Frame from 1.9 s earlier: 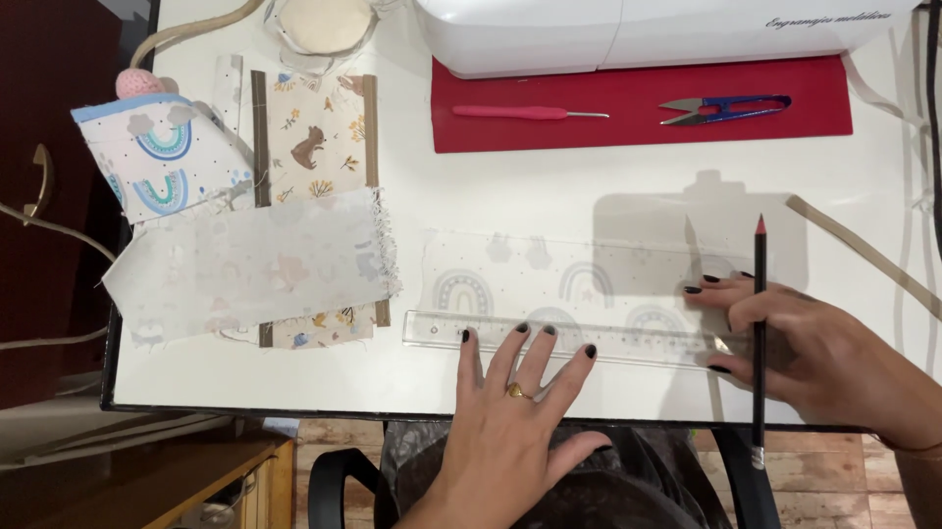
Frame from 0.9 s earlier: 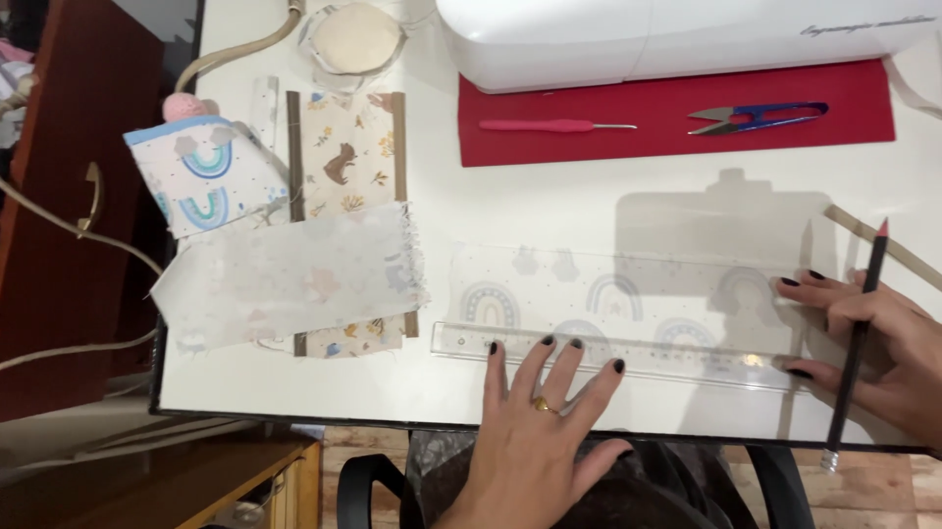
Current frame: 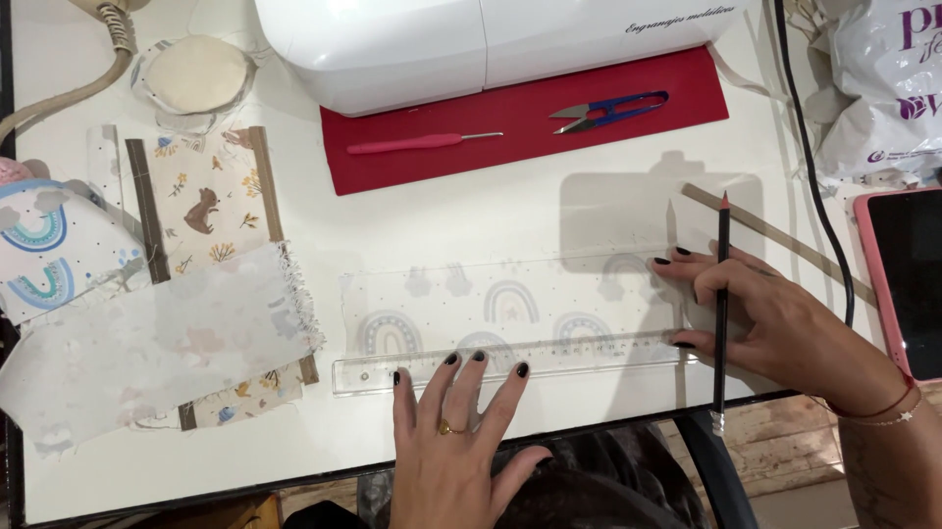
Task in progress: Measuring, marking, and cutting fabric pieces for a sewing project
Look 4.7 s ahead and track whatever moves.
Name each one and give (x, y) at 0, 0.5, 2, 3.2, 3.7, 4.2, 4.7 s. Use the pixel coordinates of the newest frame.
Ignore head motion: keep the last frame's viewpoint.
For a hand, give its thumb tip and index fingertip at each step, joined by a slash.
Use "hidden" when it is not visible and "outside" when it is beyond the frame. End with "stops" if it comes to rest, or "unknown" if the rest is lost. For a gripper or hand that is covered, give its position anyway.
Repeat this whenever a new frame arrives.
clear plastic ruler: (512, 363) (506, 365) (489, 380) (399, 414) (432, 397) (494, 377) (496, 431)
black pencil: (721, 312) (720, 312) (713, 318) (427, 355) (632, 336) (819, 331) (749, 333)
white fabric strip with faint rainbow print: (512, 313) (513, 312) (515, 314) (510, 305) (512, 316) (511, 319) (511, 339)
left hand: (550, 447)/(523, 368) (550, 449)/(522, 371) (549, 454)/(522, 376) (547, 456)/(521, 377) (546, 451)/(517, 378) (543, 447)/(521, 374) (496, 410)/(496, 384)
right hand: (680, 345)/(711, 314) (679, 349)/(713, 316) (681, 345)/(709, 306) (438, 353)/(419, 353) (629, 334)/(612, 336) (768, 333)/(752, 332) (728, 325)/(694, 321)

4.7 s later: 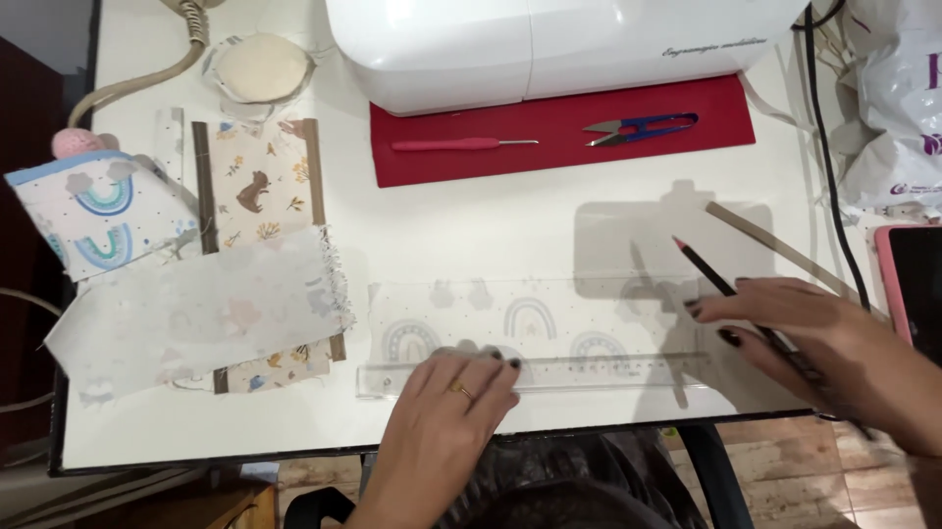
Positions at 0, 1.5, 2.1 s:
clear plastic ruler: (533, 376) (194, 340) (194, 340)
black pencil: (765, 331) (728, 291) (728, 291)
white fabric strip with faint rainbow print: (533, 328) (529, 341) (517, 263)
left hand: (514, 395)/(516, 369) (395, 312)/(381, 327) (320, 263)/(330, 229)
right hand: (744, 334)/(710, 327) (652, 293)/(659, 289) (713, 187)/(704, 164)

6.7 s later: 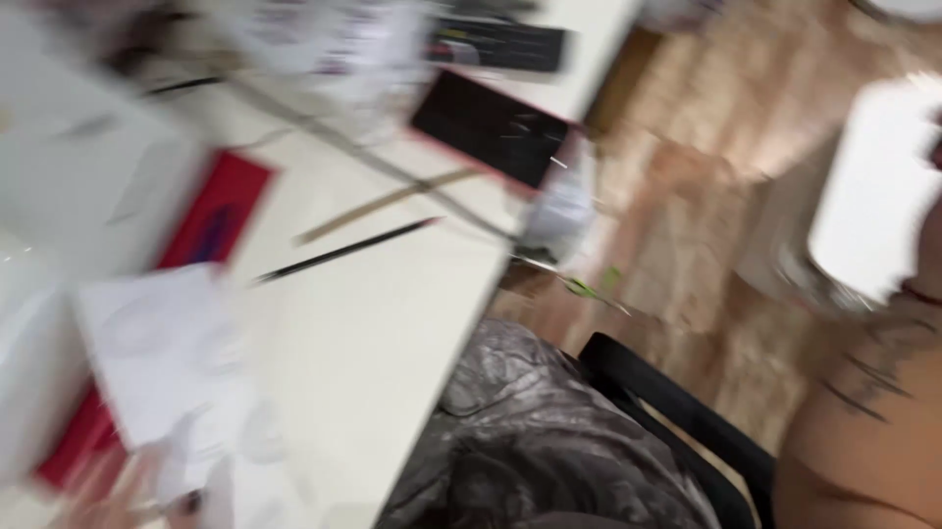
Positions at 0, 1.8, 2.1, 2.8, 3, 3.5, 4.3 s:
green-handled scissors: hidden (590, 323) (594, 327) (758, 231) (718, 218) (341, 480) (321, 459)

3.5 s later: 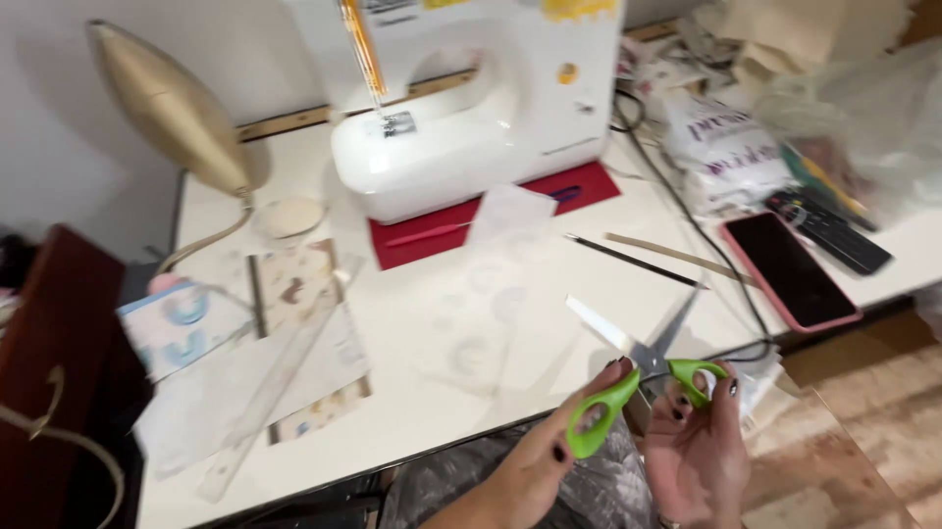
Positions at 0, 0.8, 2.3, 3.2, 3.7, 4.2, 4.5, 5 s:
white fabric strip with faint rainbow print: (490, 289) (490, 289) (428, 262) (443, 292) (436, 286) (452, 292) (471, 301) (470, 299)
green-handled scissors: (648, 364) (605, 355) (589, 400) (579, 407) (577, 403) (571, 421) (578, 411) (582, 405)
left hand: (568, 439)/(619, 369) (573, 433)/(576, 370) (448, 277)/(390, 201) (459, 303)/(391, 223) (454, 297)/(385, 221) (469, 304)/(403, 226) (491, 318)/(432, 238) (492, 320)/(431, 243)
right hand: (730, 379)/(713, 371) (568, 404)/(568, 349) (580, 388)/(558, 406) (578, 430)/(554, 397) (578, 435)/(555, 407) (579, 491)/(541, 415) (576, 472)/(544, 404) (570, 458)/(551, 406)

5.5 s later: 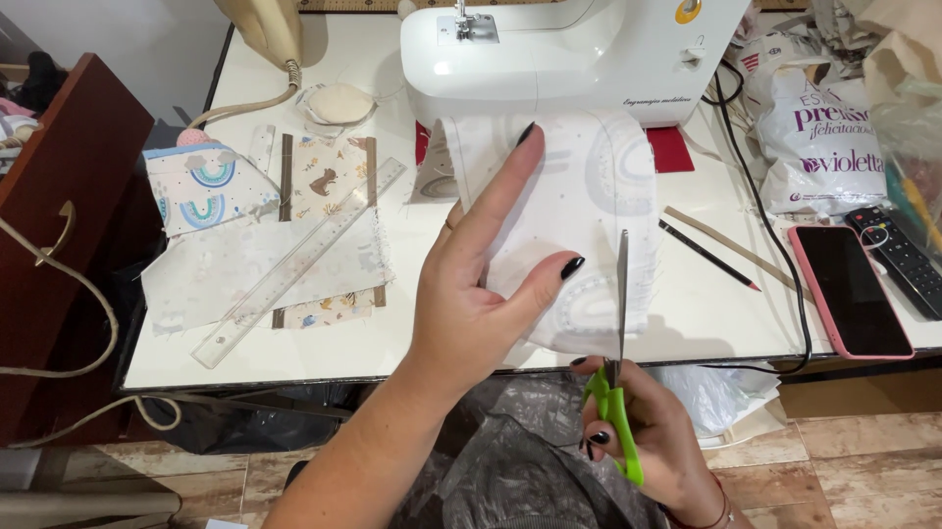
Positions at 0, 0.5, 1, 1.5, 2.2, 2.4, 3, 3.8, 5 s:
white fabric strip with faint rainbow print: (559, 220) (581, 249) (579, 247) (581, 255) (617, 251) (650, 257) (630, 244) (617, 229) (634, 263)
green-handled scissors: (614, 373) (633, 377) (629, 375) (624, 379) (637, 389) (651, 393) (667, 351) (656, 343) (674, 350)
left hand: (570, 257)/(534, 144) (591, 293)/(564, 191) (588, 296)/(560, 195) (591, 318)/(549, 203) (585, 311)/(633, 223) (597, 333)/(644, 188) (621, 279)/(640, 168) (584, 273)/(603, 104) (613, 323)/(637, 195)
right hand: (597, 402)/(577, 369) (614, 427)/(601, 398) (599, 419)/(588, 377) (596, 426)/(588, 380) (608, 423)/(591, 374) (610, 416)/(596, 362) (598, 413)/(608, 295) (594, 395)/(610, 347) (615, 408)/(632, 326)

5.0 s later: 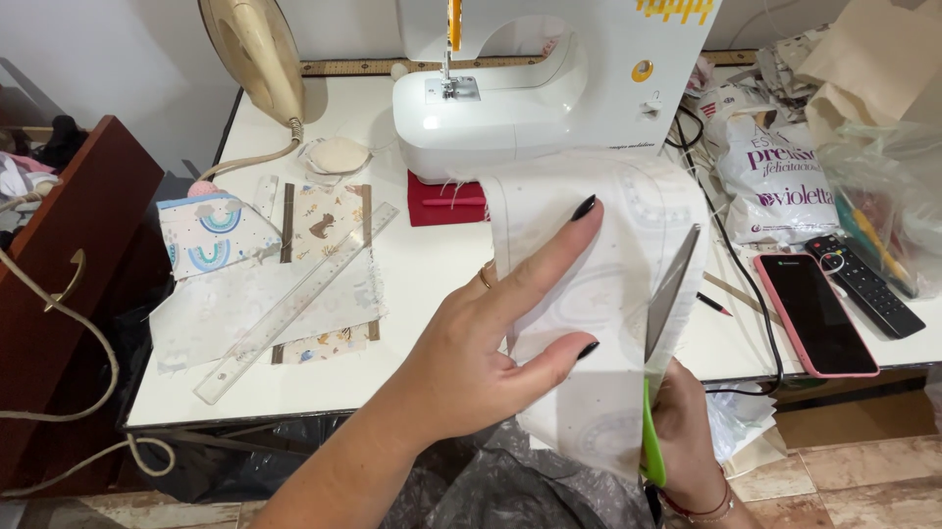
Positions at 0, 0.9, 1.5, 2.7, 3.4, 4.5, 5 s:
white fabric strip with faint rainbow print: (592, 287) (578, 247) (593, 240) (607, 263) (610, 260) (615, 275) (629, 302)
green-handled scissors: (649, 370) (625, 377) (643, 371) (653, 368) (647, 359) hidden hidden
left hand: (580, 341)/(588, 229) (560, 351)/(536, 199) (588, 285)/(607, 189) (598, 318)/(611, 227) (595, 326)/(607, 241) (592, 345)/(609, 267) (604, 369)/(627, 298)
right hand: (597, 427)/(611, 350) (590, 416)/(600, 407) (583, 420)/(591, 353) (585, 406)/(597, 329) (578, 394)/(592, 346) unknown

